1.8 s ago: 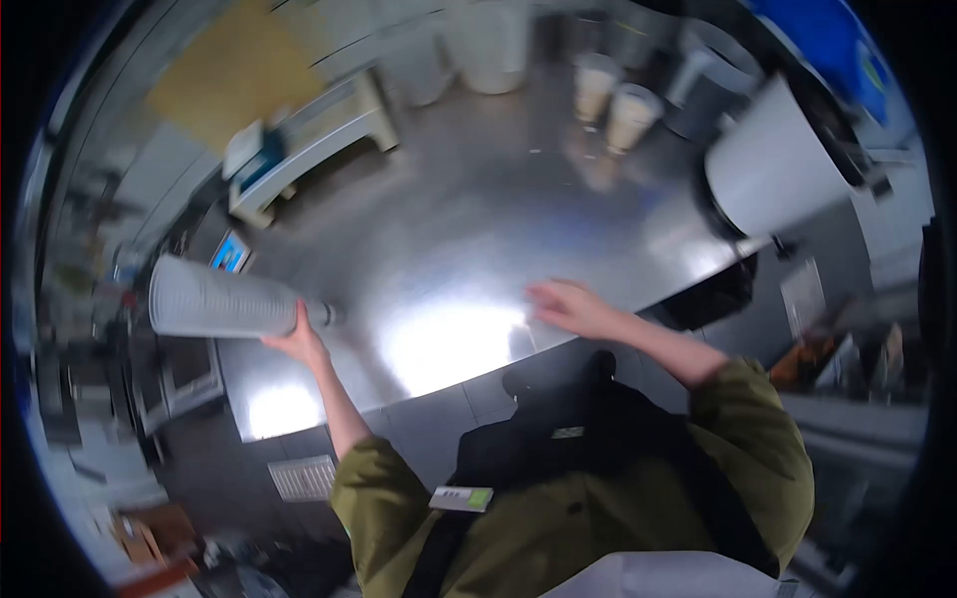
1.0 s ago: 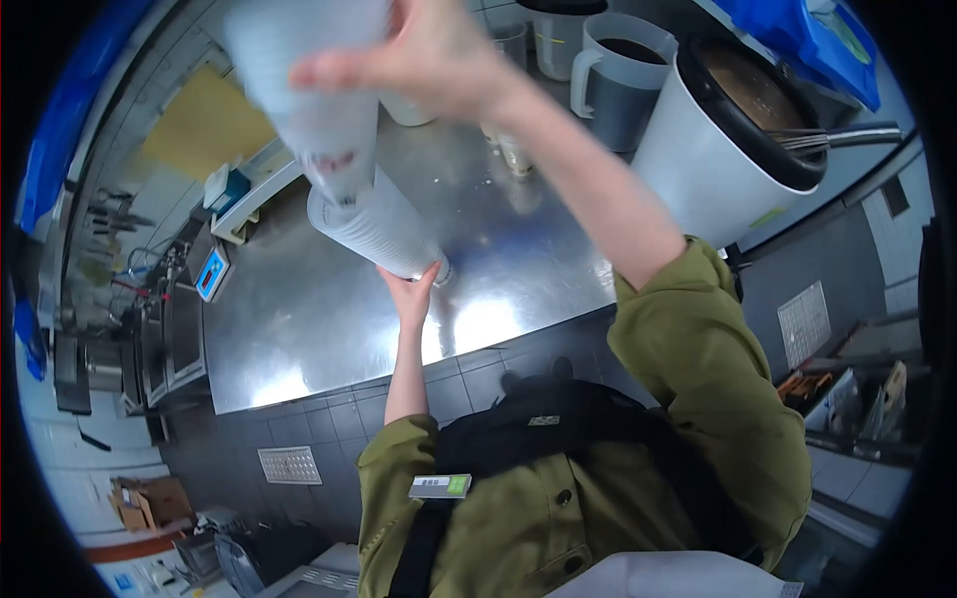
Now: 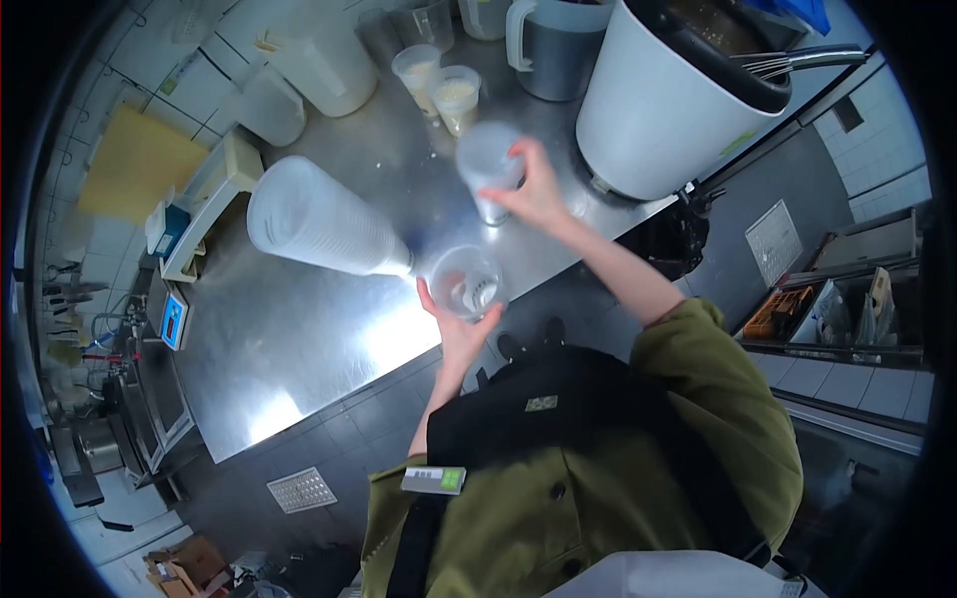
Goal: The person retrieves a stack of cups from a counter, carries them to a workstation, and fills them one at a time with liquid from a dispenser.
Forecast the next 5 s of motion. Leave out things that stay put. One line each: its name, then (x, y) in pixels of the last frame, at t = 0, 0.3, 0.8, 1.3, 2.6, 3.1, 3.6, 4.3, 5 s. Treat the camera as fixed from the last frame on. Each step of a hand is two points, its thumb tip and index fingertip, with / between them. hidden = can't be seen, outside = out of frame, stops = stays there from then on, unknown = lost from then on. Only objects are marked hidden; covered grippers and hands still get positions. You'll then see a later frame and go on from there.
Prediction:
short stack of clear plastic cups: (490, 167) (470, 172) stops
clear plastic cup: (467, 286) (504, 287) (683, 247) (685, 228) (683, 230) (682, 229) (682, 230) (675, 241) (666, 254)
left hand: (497, 307)/(418, 276) (532, 319)/(451, 278) (683, 272)/(663, 218) (691, 252)/(665, 203) (689, 250)/(663, 205) stops
right hand: (487, 189)/(515, 146) (484, 212)/(510, 145) (709, 212)/(703, 185) (710, 225)/(709, 212) (712, 226)/(710, 210) (716, 226)/(709, 209) (716, 223)/(709, 209) (717, 223)/(709, 209) (723, 217)/(712, 214)

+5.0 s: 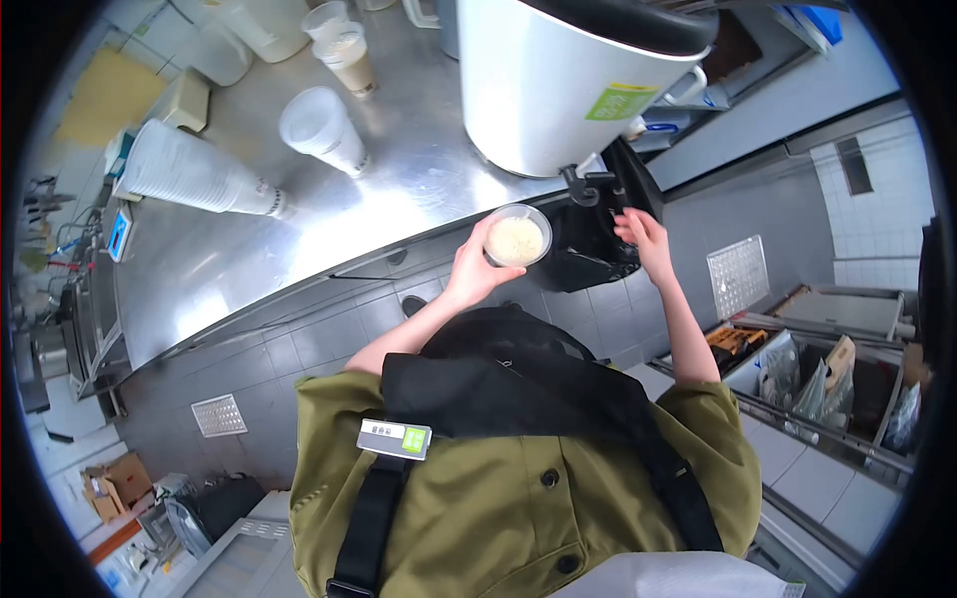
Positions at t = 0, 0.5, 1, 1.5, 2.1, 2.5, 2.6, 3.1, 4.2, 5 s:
short stack of clear plastic cups: (323, 130) (323, 130) (323, 130) (328, 158) (376, 116) (384, 131) (371, 150) (358, 163) stops
clear plastic cup: (516, 238) (398, 89) (387, 79) stops
clear plastic cup: hidden hidden hidden hidden hidden (353, 253) (341, 291) (467, 267) (564, 216) (564, 215)
left hand: (522, 271)/(499, 212) (429, 99)/(371, 89) (406, 149)/(338, 152) (354, 179)/(282, 163) (323, 189)/(251, 198) (388, 284)/(321, 246) (369, 303)/(305, 275) (470, 300)/(427, 233) (578, 246)/(544, 187) (580, 243)/(552, 192)
right hand: (631, 215)/(622, 210) (591, 258)/(586, 253) (597, 275)/(596, 269) (322, 193)/(320, 114) (349, 135)/(366, 54) (366, 164)/(374, 102) (355, 169)/(362, 105) (490, 194)/(496, 153) (601, 226)/(589, 204) (599, 225)/(588, 204)

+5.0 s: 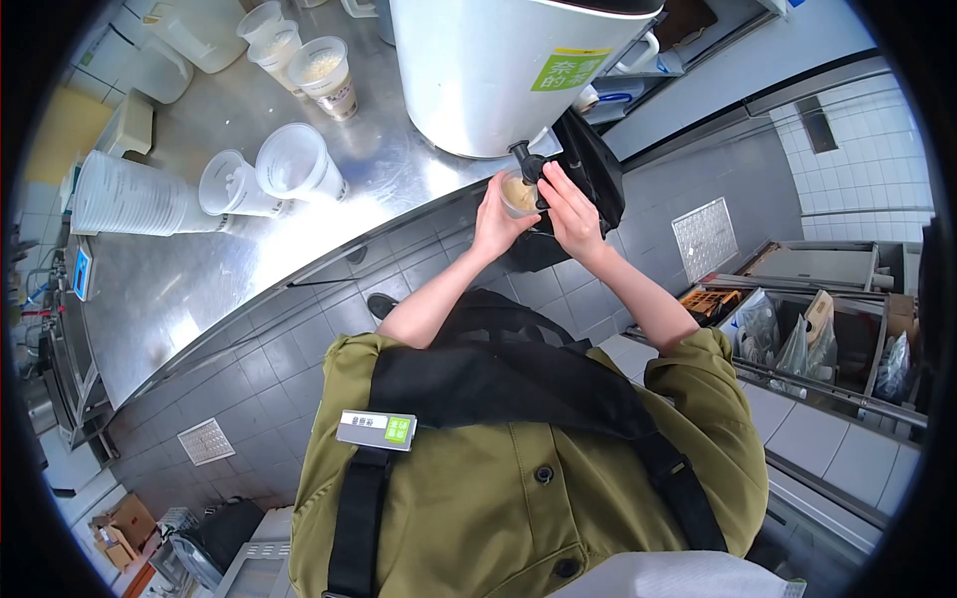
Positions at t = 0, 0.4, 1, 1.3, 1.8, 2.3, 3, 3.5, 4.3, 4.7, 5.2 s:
short stack of clear plastic cups: (299, 164) (299, 164) (299, 164) (299, 164) (299, 164) (299, 164) (299, 164) (299, 164) (269, 121) (288, 146) (288, 146)
clear plastic cup: (519, 194) (519, 195) (519, 194) (520, 193) (522, 192) (525, 197) (390, 140) (374, 109) stops
clear plastic cup: hidden hidden hidden hidden hidden hidden hidden hidden (247, 268) (318, 278) (531, 206)
black dispenser tap lever: (534, 167) (534, 168) (534, 168) (534, 167) (534, 167) (549, 155) (548, 156) (548, 156) hidden hidden (538, 163)
left hand: (539, 221)/(504, 172) (539, 223)/(506, 174) (535, 218)/(503, 172) (537, 216)/(504, 170) (538, 217)/(507, 170) (533, 225)/(506, 173) (425, 156)/(358, 134) (434, 184)/(364, 167) (281, 274)/(215, 274) (348, 302)/(271, 269) (538, 233)/(508, 175)
right hand: (556, 201)/(543, 180) (555, 200)/(543, 179) (557, 200)/(544, 180) (558, 200)/(545, 178) (558, 198)/(544, 178) (567, 156)/(562, 135) (500, 281)/(497, 273) (522, 273)/(520, 260) (241, 149)/(232, 80) (260, 190)/(246, 111) (552, 172)/(540, 145)

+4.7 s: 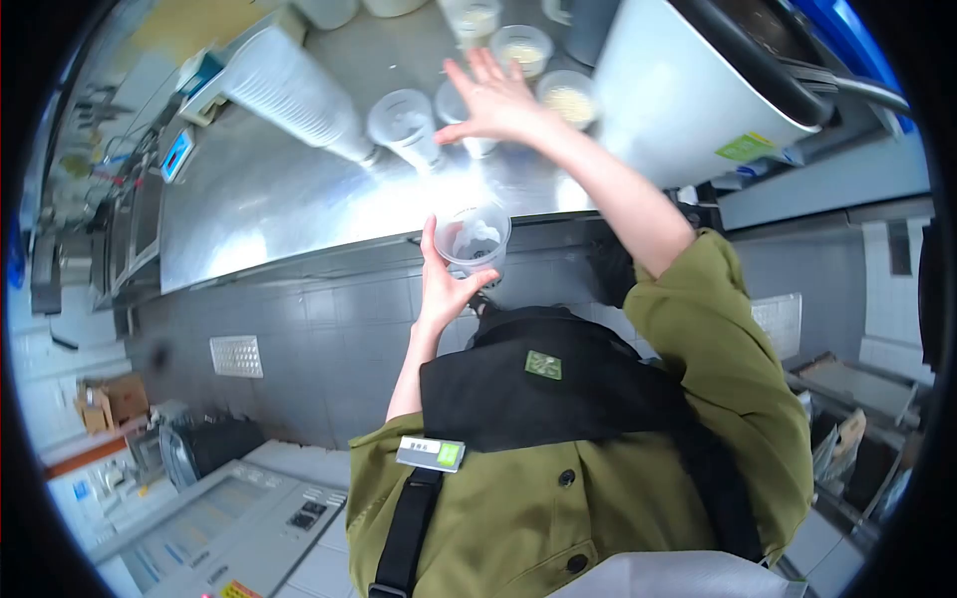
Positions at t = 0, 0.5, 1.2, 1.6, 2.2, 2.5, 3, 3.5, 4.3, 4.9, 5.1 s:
clear plastic cup: (473, 242) (672, 248) (672, 237) (672, 236) (668, 235) (669, 235) (668, 235) (669, 237) (672, 236) (672, 242) (649, 253)
left hand: (494, 274)/(425, 216) (662, 273)/(653, 212) (662, 261)/(652, 203) (658, 259)/(648, 203) (654, 260)/(643, 204) (657, 260)/(645, 204) (656, 261)/(644, 201) (657, 259)/(651, 209) (659, 257)/(651, 206) (656, 263)/(650, 212) (632, 278)/(626, 225)
right hand: (445, 140)/(453, 62) (697, 224)/(696, 198) (694, 253)/(693, 231) (695, 253)/(692, 231) (697, 255)/(692, 230) (697, 256)/(691, 230) (695, 253)/(692, 231) (692, 253)/(691, 231) (688, 254)/(692, 231) (732, 212)/(727, 194) (741, 245)/(736, 232)

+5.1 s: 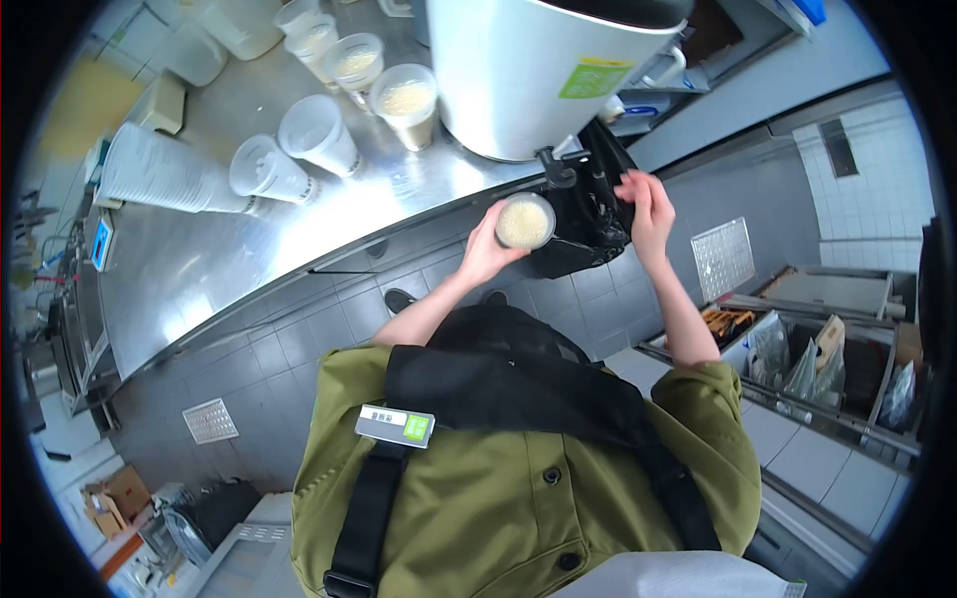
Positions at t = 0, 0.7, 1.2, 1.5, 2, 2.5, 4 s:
short stack of clear plastic cups: (318, 136) (318, 136) (318, 136) (324, 133) (328, 196) (312, 246) (335, 154)
clear plastic cup: (523, 224) (165, 254) (229, 80) (256, 53) stops
left hand: (525, 252)/(504, 200) (183, 260)/(153, 256) (235, 90)/(216, 77) (258, 68)/(237, 55) (297, 274)/(268, 215) (314, 297)/(292, 213) (563, 233)/(533, 179)
right hand: (631, 186)/(623, 175) (332, 182)/(332, 154) (306, 179)/(308, 106) (312, 174)/(318, 106) (325, 227)/(336, 199) (300, 280)/(303, 193) (585, 196)/(574, 174)

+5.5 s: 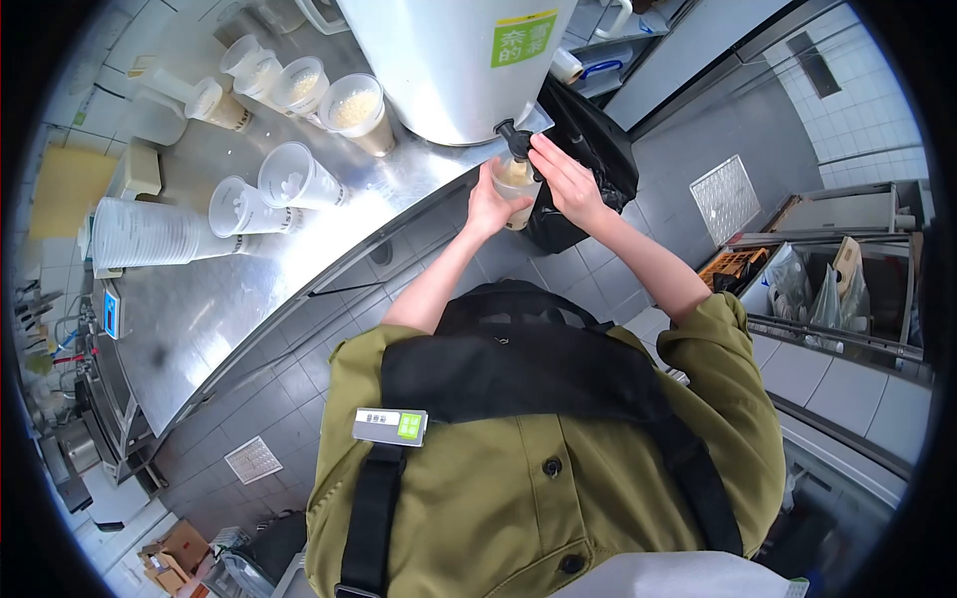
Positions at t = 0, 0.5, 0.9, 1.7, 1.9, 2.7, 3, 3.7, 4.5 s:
clear plastic cup: (516, 188) (515, 173) (514, 172) (514, 173) (515, 172) (524, 173) (525, 173) (243, 348) (213, 142)
black dispenser tap lever: (522, 145) (522, 143) (520, 143) (520, 143) (520, 142) (521, 143) (530, 127) (510, 127) (510, 127)
left hand: (530, 202)/(494, 159) (533, 199)/(497, 150) (529, 197)/(495, 150) (529, 197)/(496, 152) (529, 198)/(497, 152) (532, 197)/(501, 151) (533, 201)/(504, 150) (265, 367)/(218, 342) (217, 159)/(199, 133)
right hand: (550, 170)/(534, 152) (548, 170)/(532, 152) (549, 171)/(534, 152) (549, 169)/(533, 152) (550, 169)/(534, 152) (553, 161)/(533, 144) (550, 127)/(542, 106) (391, 227)/(380, 202) (340, 239)/(368, 172)

